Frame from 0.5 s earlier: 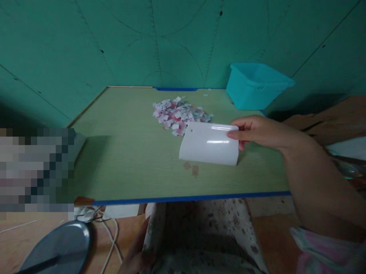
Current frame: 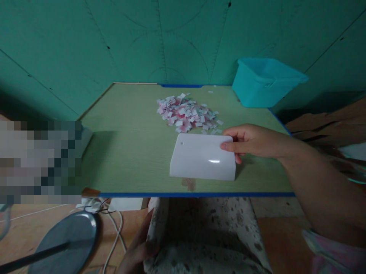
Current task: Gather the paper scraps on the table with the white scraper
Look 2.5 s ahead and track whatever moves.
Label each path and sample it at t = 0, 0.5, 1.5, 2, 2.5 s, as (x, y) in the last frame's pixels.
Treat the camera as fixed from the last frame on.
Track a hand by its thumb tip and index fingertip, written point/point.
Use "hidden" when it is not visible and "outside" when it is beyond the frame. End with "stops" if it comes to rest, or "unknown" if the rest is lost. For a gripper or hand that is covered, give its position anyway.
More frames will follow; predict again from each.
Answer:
white plastic scraper: (203, 157) (202, 162) (205, 152) (214, 115) (228, 98)
basket with patterned fabric lining: (205, 236) (206, 237) (206, 237) (196, 238) hidden
left hand: (156, 243)/(157, 209) (155, 246)/(156, 210) (156, 243)/(155, 208) (147, 260)/(145, 228) unknown
right hand: (221, 150)/(229, 154) (221, 154)/(228, 157) (229, 146)/(232, 149) (239, 107)/(235, 109) (252, 95)/(250, 97)

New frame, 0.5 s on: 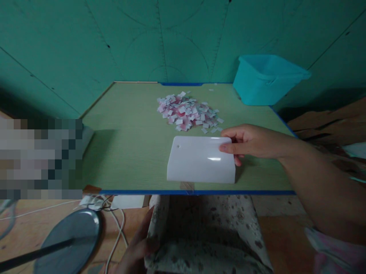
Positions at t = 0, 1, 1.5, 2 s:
white plastic scraper: (201, 160) (204, 150) (214, 113) (228, 96)
basket with patterned fabric lining: (206, 234) (206, 234) (197, 236) hidden
left hand: (155, 242)/(157, 208) (157, 239)/(156, 206) (147, 256)/(146, 225) unknown
right hand: (220, 152)/(228, 155) (229, 144)/(232, 147) (239, 105)/(236, 106) (253, 93)/(250, 95)

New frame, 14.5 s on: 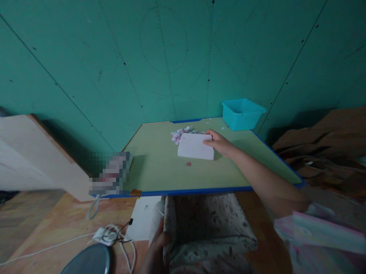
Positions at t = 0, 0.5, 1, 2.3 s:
white plastic scraper: (196, 146) (192, 154) (191, 155) (186, 171)
basket with patterned fabric lining: (206, 228) (203, 226) (200, 225) (199, 219)
pink paper scrap: (189, 164) (187, 169) (187, 170) (188, 187)
right hand: (203, 143)/(204, 139) (200, 149)/(200, 145) (198, 150)/(198, 146) (194, 164)/(193, 162)

